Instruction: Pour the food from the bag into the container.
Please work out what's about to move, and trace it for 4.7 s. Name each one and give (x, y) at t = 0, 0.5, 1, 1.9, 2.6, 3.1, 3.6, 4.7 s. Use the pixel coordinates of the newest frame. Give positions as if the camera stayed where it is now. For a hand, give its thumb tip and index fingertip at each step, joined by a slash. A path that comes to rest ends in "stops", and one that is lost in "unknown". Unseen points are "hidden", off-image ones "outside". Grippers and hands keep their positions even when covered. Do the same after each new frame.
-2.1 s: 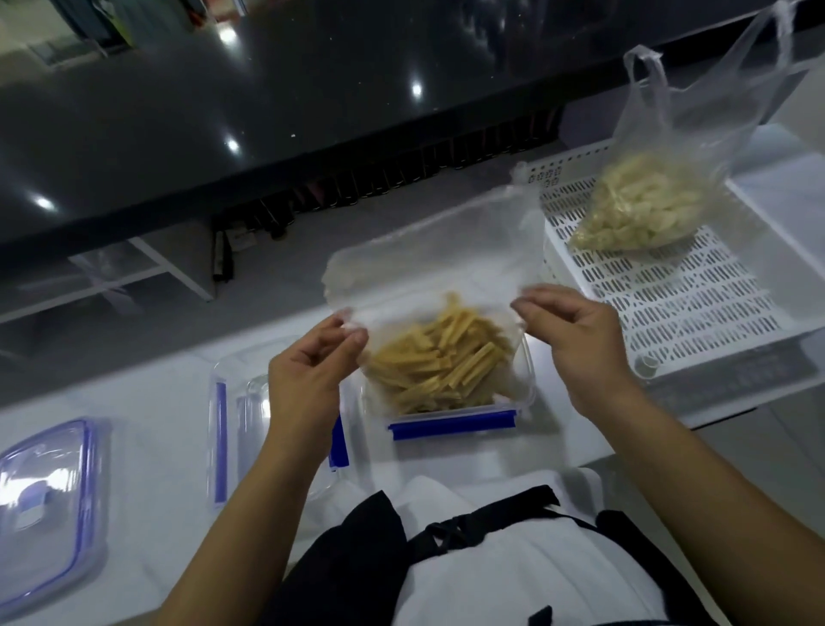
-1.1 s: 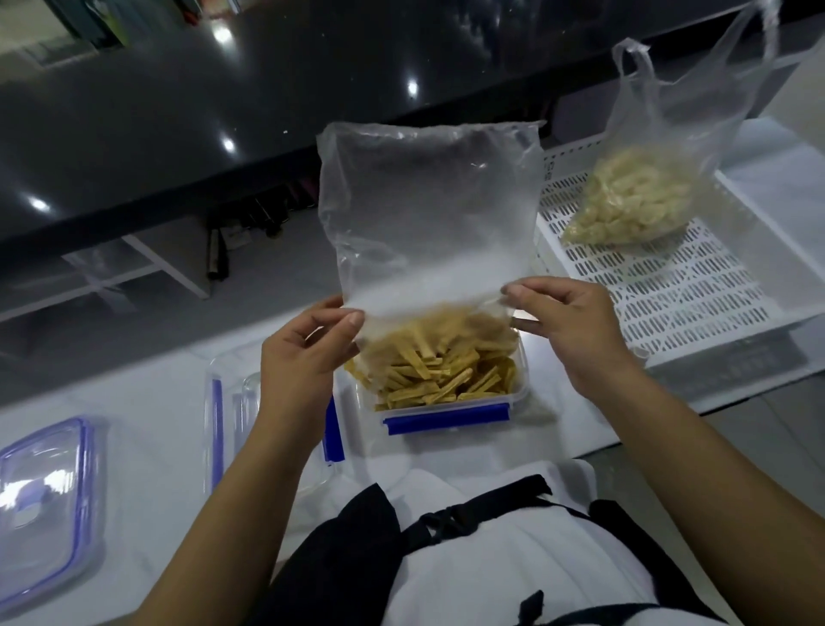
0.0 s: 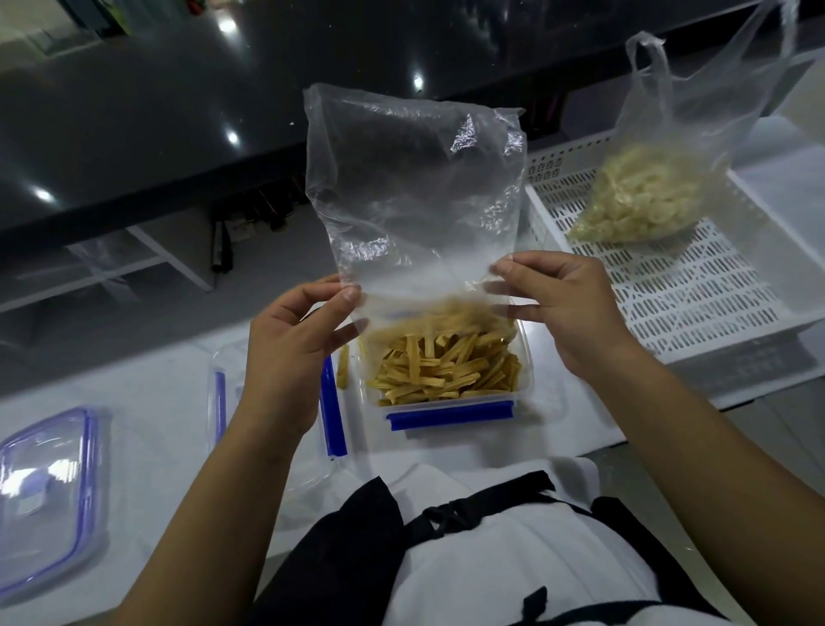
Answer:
clear plastic bag for yellow sticks: (419, 219) (417, 202) (409, 212) (432, 189) (702, 303) (657, 329) (659, 330) (673, 314)
thin yellow food stick: hidden hidden hidden hidden (788, 392) (788, 392) (788, 392) (759, 432)
left hand: (348, 292)/(355, 290) (341, 283)/(349, 277) (334, 280)/(342, 272) (338, 254)/(341, 245) (691, 347)/(674, 339) (648, 330)/(621, 295) (637, 333)/(621, 299) (635, 335)/(618, 302)
right hand: (499, 266)/(494, 264) (514, 249)/(508, 247) (501, 253)/(495, 250) (542, 214)/(545, 205) outside (649, 318)/(664, 288) (706, 299)/(733, 265) (696, 433)/(706, 416)

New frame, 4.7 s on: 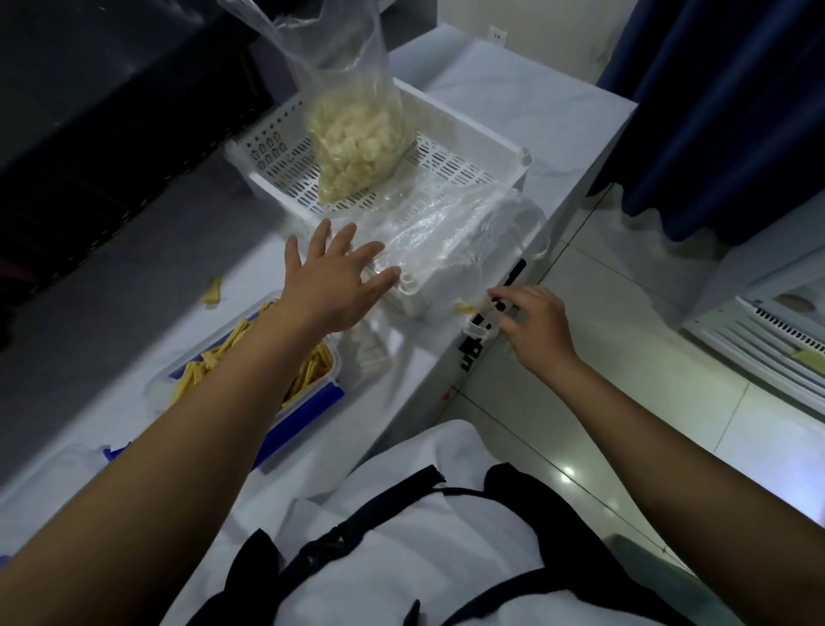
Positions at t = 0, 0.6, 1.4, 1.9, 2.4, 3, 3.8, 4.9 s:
clear container with blue latches: (251, 385) (251, 385) (251, 385) (255, 385) (276, 409) (285, 408) (285, 408) (285, 399)
long yellow food stick: (159, 448) (159, 448) (159, 448) (159, 448) (165, 443) (185, 410) (149, 441) hidden
short yellow food stick: (211, 292) (211, 292) (211, 292) (211, 292) (211, 292) (211, 291) (236, 320) hidden
thin yellow food stick: (469, 307) (521, 270) hidden hidden hidden hidden hidden hidden
left hand: (396, 267)/(380, 243) (387, 271)/(373, 230) (127, 505)/(56, 467) (135, 512)/(53, 461) (164, 445)/(128, 410) (184, 413)/(187, 393) (129, 410)/(127, 406) (226, 466)/(159, 357)
right hand: (490, 314)/(491, 297) (551, 290)/(557, 275) (257, 357)/(240, 330) (167, 372)/(199, 341) (196, 373)/(243, 352) (204, 299)/(187, 285) (232, 332)/(218, 330) (305, 448)/(263, 323)

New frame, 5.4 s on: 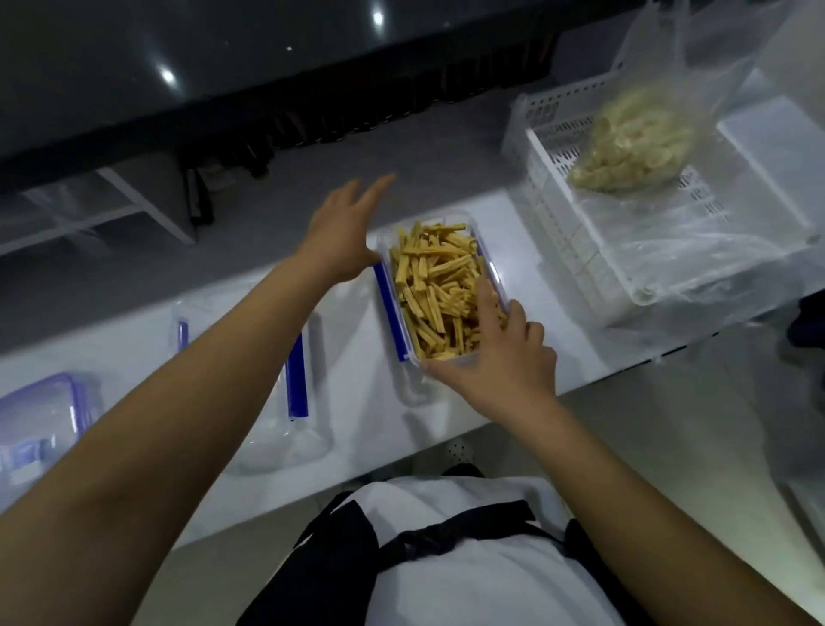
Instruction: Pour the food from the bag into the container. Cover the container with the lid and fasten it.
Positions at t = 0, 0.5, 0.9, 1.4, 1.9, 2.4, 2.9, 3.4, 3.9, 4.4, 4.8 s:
clear lid with blue rim: (36, 432) (36, 432) (12, 477) (28, 451) (58, 297) (529, 366) (532, 405) (594, 421) (553, 443) (522, 435) (467, 324)
left hand: (383, 261)/(386, 172) (66, 483)/outside (1, 529)/outside outside (26, 468)/outside (364, 324)/(356, 279) (388, 326)/(390, 304) (398, 336)/(386, 309) (402, 356)/(386, 320) stops
right hand: (418, 359)/(487, 275) (190, 473)/(176, 379) outside/(13, 452) outside/(62, 404) outside/(40, 236) (454, 415)/(542, 296) (484, 455)/(533, 348) (543, 476)/(585, 359) (509, 504)/(542, 386) (481, 501)/(509, 382) (414, 384)/(454, 282)

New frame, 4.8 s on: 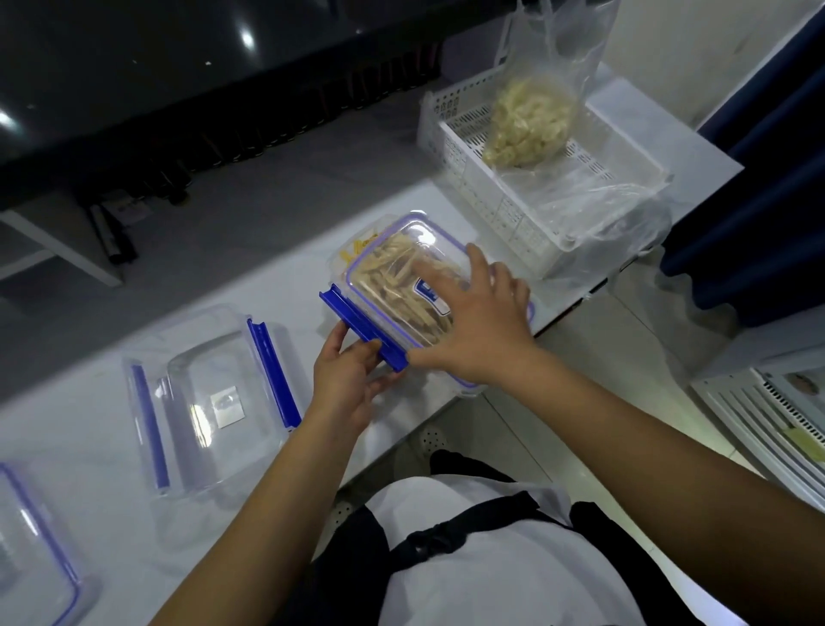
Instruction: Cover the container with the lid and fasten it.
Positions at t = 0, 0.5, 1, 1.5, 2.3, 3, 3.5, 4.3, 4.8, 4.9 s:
clear lid with blue rim: (436, 297) (444, 320) (444, 312) (412, 294) (458, 310) (471, 349) (466, 338) (468, 336) (450, 314) (452, 308)
right hand: (406, 358)/(419, 259) (419, 370)/(432, 284) (416, 361)/(431, 275) (379, 340)/(396, 260) (422, 360)/(448, 267) (440, 398)/(457, 313) (435, 388)/(456, 297) (434, 386)/(455, 296) (414, 358)/(435, 283) (417, 354)/(438, 272)

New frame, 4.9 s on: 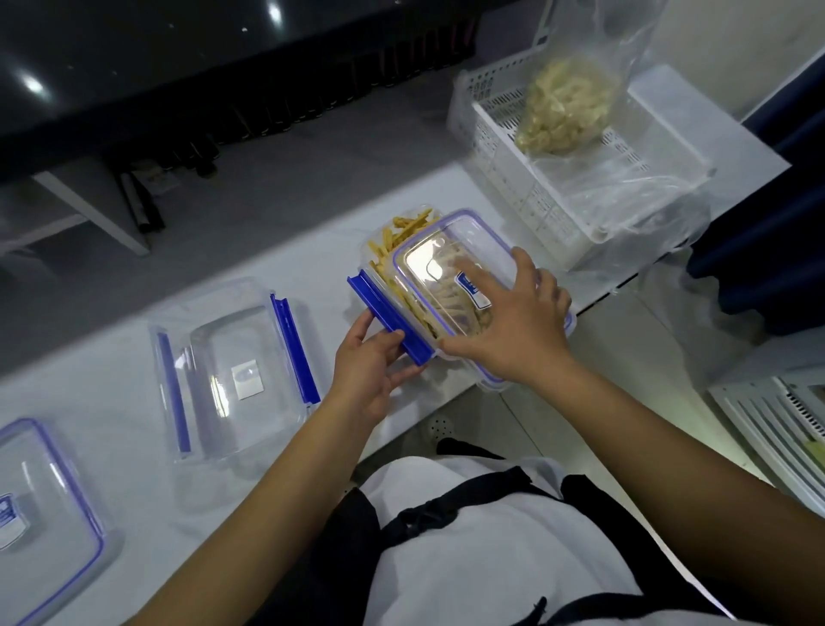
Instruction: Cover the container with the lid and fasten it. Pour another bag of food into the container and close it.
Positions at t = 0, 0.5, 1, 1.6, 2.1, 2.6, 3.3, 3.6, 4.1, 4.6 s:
clear container with blue latches: (423, 284) (427, 288) (424, 284) (423, 282) (429, 278) (441, 275) (434, 272) (432, 264) (424, 225) (442, 235)
clear lid with blue rim: (477, 294) (440, 288) (434, 276) (429, 273) (431, 270) (440, 270) (434, 265) (432, 259) (424, 221) (427, 222)
left hand: (401, 329)/(381, 306) (399, 332)/(381, 305) (394, 327)/(383, 300) (401, 290)/(361, 264) (432, 270)/(402, 222) (485, 278)/(438, 224) (399, 325)/(350, 246) (386, 396)/(354, 323) (375, 351)/(347, 278) (546, 51)/outside
right hand: (439, 338)/(464, 257) (406, 333)/(429, 257) (398, 317)/(424, 249) (427, 276)/(411, 245) (438, 262)/(417, 229) (460, 253)/(469, 236) (452, 319)/(449, 257) (423, 342)/(417, 282) (432, 289)/(423, 235) (670, 50)/(699, 7)

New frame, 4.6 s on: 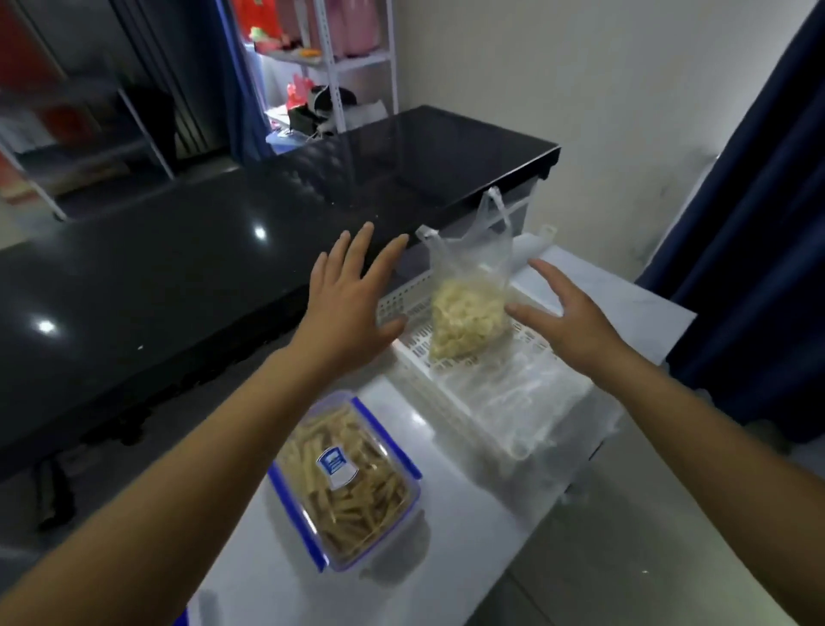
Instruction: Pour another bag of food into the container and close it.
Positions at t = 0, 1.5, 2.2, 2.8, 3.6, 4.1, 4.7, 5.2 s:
plastic bag of pale food chunks: (467, 303) (409, 257) (263, 492) (221, 617) outside outside outside outside
left hand: (403, 318)/(397, 234) (400, 89)/(408, 79) outside outside outside/(69, 620) outside outside outside
right hand: (505, 305)/(524, 260) (476, 274)/(459, 275) (294, 477)/(269, 484) outside/(196, 582) outside outside outside outside

